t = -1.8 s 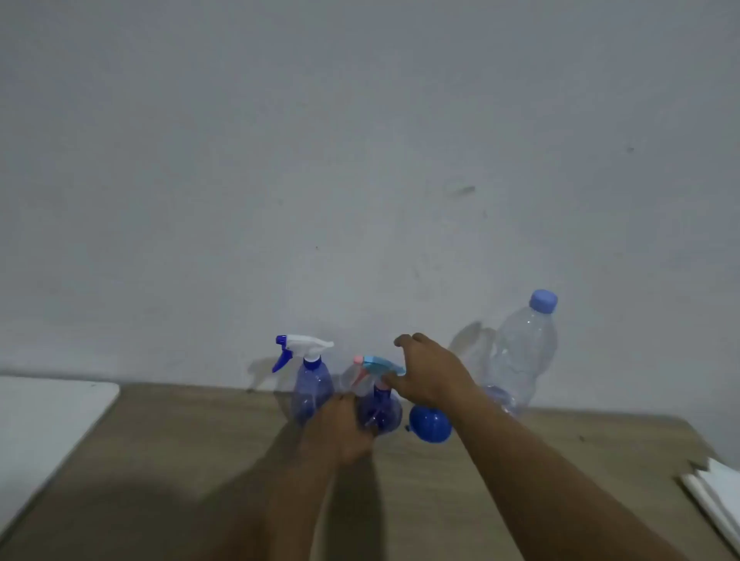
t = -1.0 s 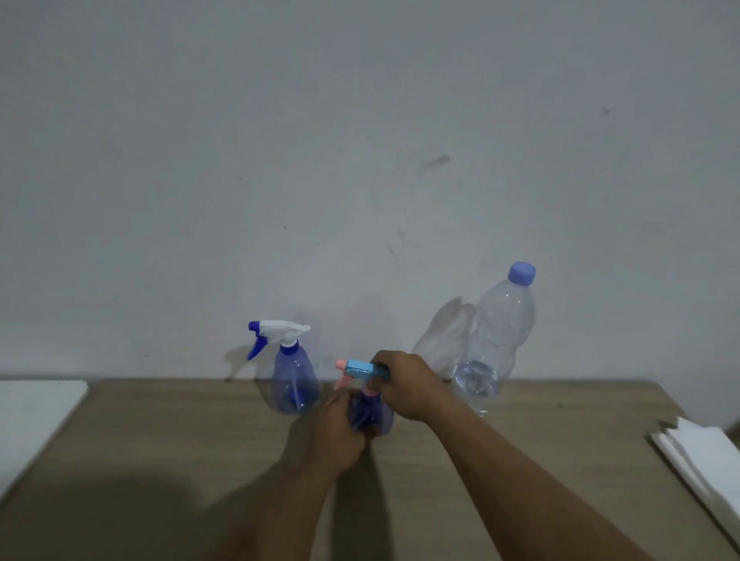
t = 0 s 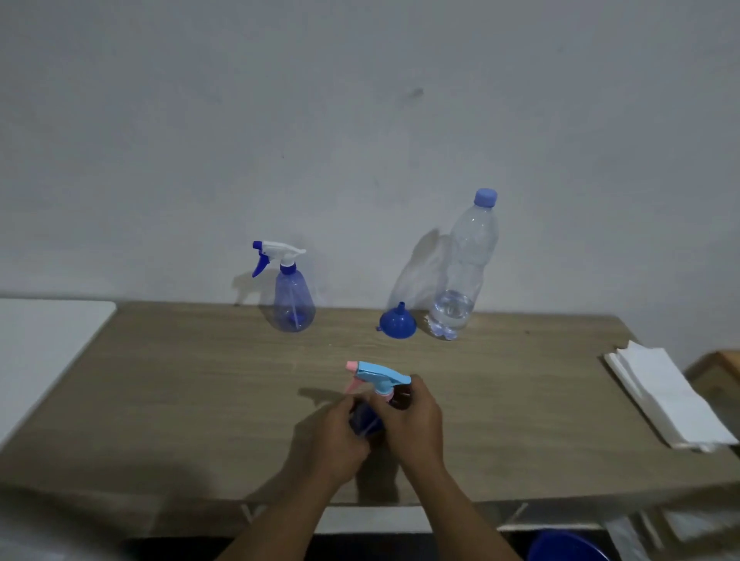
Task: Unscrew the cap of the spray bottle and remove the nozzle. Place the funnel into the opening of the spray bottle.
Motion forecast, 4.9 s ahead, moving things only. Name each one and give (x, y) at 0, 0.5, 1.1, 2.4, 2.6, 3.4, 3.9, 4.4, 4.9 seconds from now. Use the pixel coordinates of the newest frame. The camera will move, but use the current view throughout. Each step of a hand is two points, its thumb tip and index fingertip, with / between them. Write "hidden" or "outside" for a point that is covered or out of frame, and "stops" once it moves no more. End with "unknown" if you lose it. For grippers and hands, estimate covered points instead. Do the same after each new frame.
round dark blue spray bottle: (368, 419) (367, 418) (365, 415) (372, 417) (376, 417) (380, 406) stops
light blue and pink spray nozzle: (379, 375) (380, 379) (385, 378) (386, 379) (399, 344) (429, 394) (436, 394) (443, 394) (443, 394)
left hand: (371, 428)/(376, 403) (375, 429)/(374, 402) (376, 434)/(371, 397) (380, 434)/(373, 407) (384, 439)/(370, 412) (387, 427)/(377, 394) (385, 430)/(370, 394) (384, 432)/(368, 389) (386, 426)/(374, 392)
right hand: (371, 395)/(386, 384) (372, 395)/(387, 385) (378, 394)/(377, 377) (368, 400)/(387, 350) (374, 370)/(400, 324) (420, 396)/(440, 385) (405, 354)/(424, 333) (381, 331)/(399, 309) (381, 326)/(399, 300)

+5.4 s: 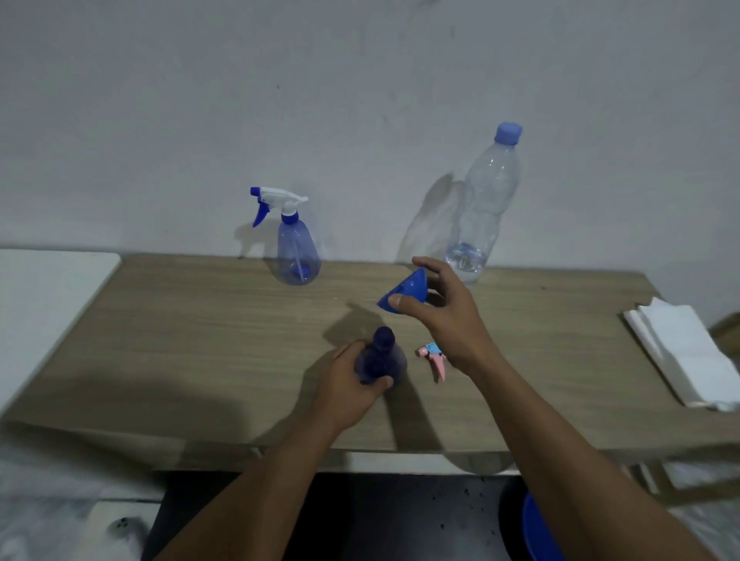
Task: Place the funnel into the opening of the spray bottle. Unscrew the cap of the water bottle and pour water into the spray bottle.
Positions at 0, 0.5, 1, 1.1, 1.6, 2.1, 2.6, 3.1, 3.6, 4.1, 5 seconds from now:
round dark blue spray bottle: (382, 361) (380, 364) (373, 368) (369, 368) (369, 369) (386, 359) stops
blue plastic funnel: (406, 293) (386, 306) (382, 321) (380, 321) (377, 318) stops
clear plastic water bottle: (484, 205) (484, 205) (484, 205) (484, 205) (484, 205) (484, 205) (481, 211) (514, 240) (551, 298) (544, 303) (540, 296)
pale blue bottle cap: (508, 133) (508, 133) (508, 133) (508, 133) (508, 133) (508, 133) (505, 132) (549, 151) (613, 209) (628, 207) (619, 198)
left hand: (391, 381)/(380, 350) (388, 382)/(376, 347) (385, 382)/(377, 349) (383, 379)/(374, 346) (379, 379)/(368, 346) (453, 369)/(446, 365) (503, 235)/(461, 203) (537, 263)/(496, 235) (564, 325)/(541, 282) (564, 327)/(548, 281) (561, 319)/(543, 273)
right hand: (391, 303)/(412, 263) (378, 338)/(406, 283) (367, 346)/(404, 292) (366, 346)/(401, 291) (366, 338)/(404, 283) (449, 248)/(473, 209) (483, 174)/(513, 118) (521, 194)/(551, 138) (573, 231)/(598, 187) (615, 207)/(610, 210) (602, 200)/(595, 194)

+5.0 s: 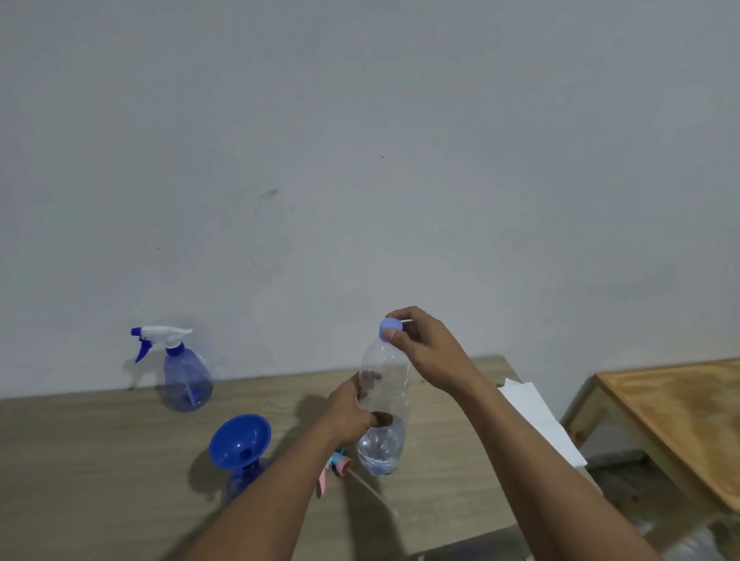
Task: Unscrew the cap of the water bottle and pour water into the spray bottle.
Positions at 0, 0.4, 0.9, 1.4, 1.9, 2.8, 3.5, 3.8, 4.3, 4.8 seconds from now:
clear plastic water bottle: (384, 398) (385, 396) (385, 396) (385, 395) (385, 389) (383, 390) (380, 391) (361, 375) (337, 405) (359, 406)
pale blue bottle cap: (391, 327) (395, 324) (395, 323) (395, 320) (431, 353) (416, 487) stops
left hand: (393, 418)/(382, 378) (394, 417)/(384, 375) (397, 414)/(382, 373) (398, 413)/(380, 374) (399, 414)/(376, 376) (392, 418)/(370, 385) (281, 437)/(199, 426) (271, 441)/(196, 430) (269, 458)/(243, 446) (261, 459)/(242, 436)
right hand: (384, 328)/(385, 322) (387, 326)/(392, 321) (388, 326)/(392, 311) (386, 323)/(389, 319) (426, 356)/(427, 345) (430, 478)/(432, 443) (359, 386)/(397, 334) (332, 370)/(345, 305) (307, 423)/(265, 375) (317, 430)/(266, 396)

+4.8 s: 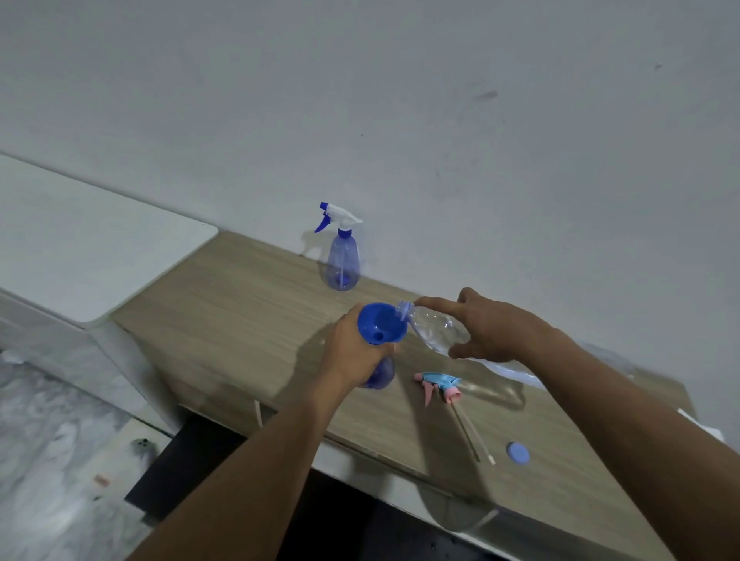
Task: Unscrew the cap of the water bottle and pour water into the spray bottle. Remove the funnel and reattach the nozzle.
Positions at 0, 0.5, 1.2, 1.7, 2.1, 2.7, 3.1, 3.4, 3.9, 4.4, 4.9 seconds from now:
round dark blue spray bottle: (379, 371) (379, 371) (379, 371) (379, 371) (379, 371) (370, 357) (372, 359) (371, 359) (370, 354) stops
blue plastic funnel: (382, 324) (382, 323) (382, 323) (382, 324) (381, 324) (380, 319) (376, 322) (383, 318) (408, 320) (413, 350) (381, 413)
clear plastic water bottle: (497, 347) (513, 343) (508, 341) (472, 293) (462, 284) (464, 272) stops
left hand: (397, 345)/(387, 320) (398, 349)/(385, 317) (400, 348)/(386, 317) (399, 348)/(384, 316) (395, 350)/(386, 316) (383, 378)/(362, 333) (375, 372)/(374, 353) (378, 371)/(378, 352) (375, 369)/(371, 353) stops
right hand: (450, 348)/(416, 296) (454, 349)/(417, 300) (452, 343)/(422, 293) (461, 281)/(476, 223) (462, 273)/(494, 224) (396, 329)/(400, 270) (362, 339)/(374, 290) (364, 329)/(379, 288) (403, 323)/(418, 298) (399, 358)/(418, 337) (369, 429)/(390, 393)

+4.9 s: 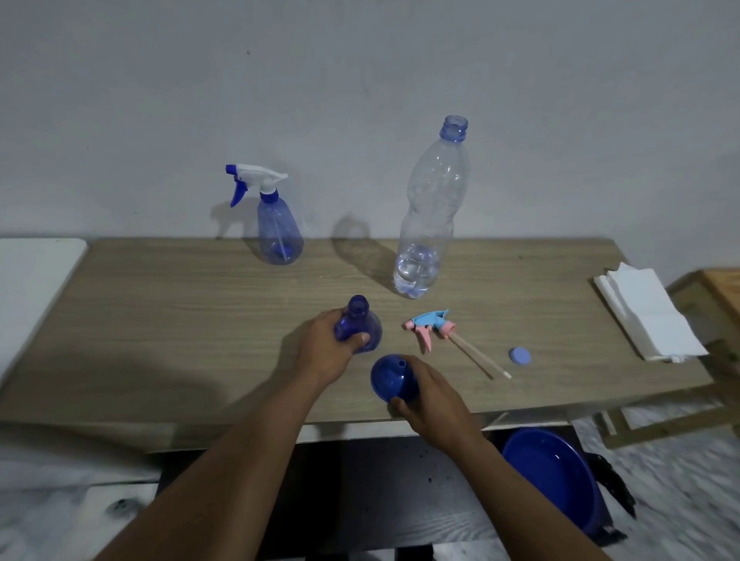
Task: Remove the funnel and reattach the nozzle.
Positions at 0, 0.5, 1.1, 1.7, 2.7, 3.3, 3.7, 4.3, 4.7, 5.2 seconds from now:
light blue and pink spray nozzle: (429, 322) (427, 323) (417, 246) (368, 212) (355, 282) (363, 286) (364, 288) (363, 287) (362, 280) (363, 278)
right hand: (391, 401)/(396, 357) (437, 334)/(428, 308) (423, 266)/(431, 224) (365, 241)/(381, 202) (345, 308)/(368, 298) (355, 308)/(362, 303) (351, 311)/(364, 299) (357, 308)/(357, 303) (353, 302)/(359, 294) (351, 299)/(372, 271)

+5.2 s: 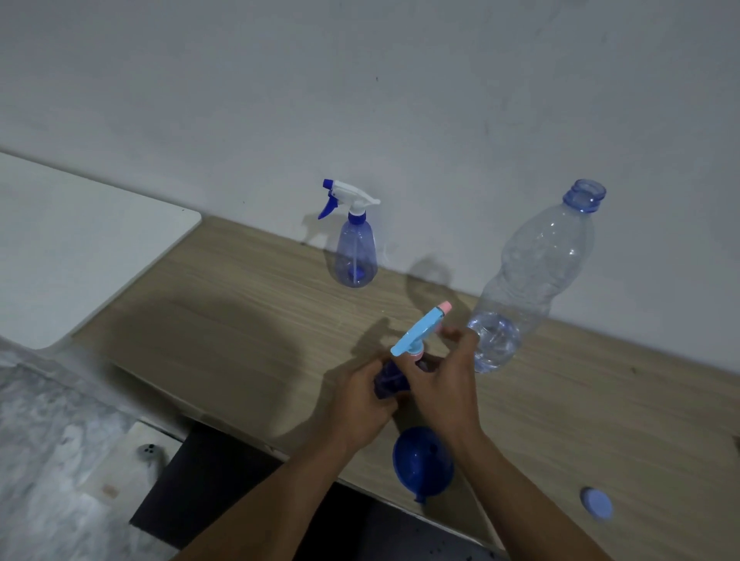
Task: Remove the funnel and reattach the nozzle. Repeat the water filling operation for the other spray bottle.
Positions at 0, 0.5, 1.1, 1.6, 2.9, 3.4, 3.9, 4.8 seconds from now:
round dark blue spray bottle: (392, 378) (382, 387) outside outside (282, 415) (262, 294) (278, 249) (281, 235)
light blue and pink spray nozzle: (420, 331) (406, 294) (303, 436) (309, 490) (262, 304) (263, 230) (270, 201) (273, 191)
left hand: (398, 397)/(403, 373) (371, 386)/(368, 363) (176, 437)/(160, 409) (144, 483)/(137, 426) (248, 432)/(257, 357) (256, 306)/(266, 278) (279, 265)/(286, 247) (327, 266)/(324, 251)
right hand: (399, 350)/(433, 326) (388, 315)/(391, 296) (286, 456)/(297, 458) (268, 510)/(315, 503) (258, 315)/(242, 337) (269, 247)/(273, 241) (278, 210)/(278, 201) (339, 208)/(345, 194)

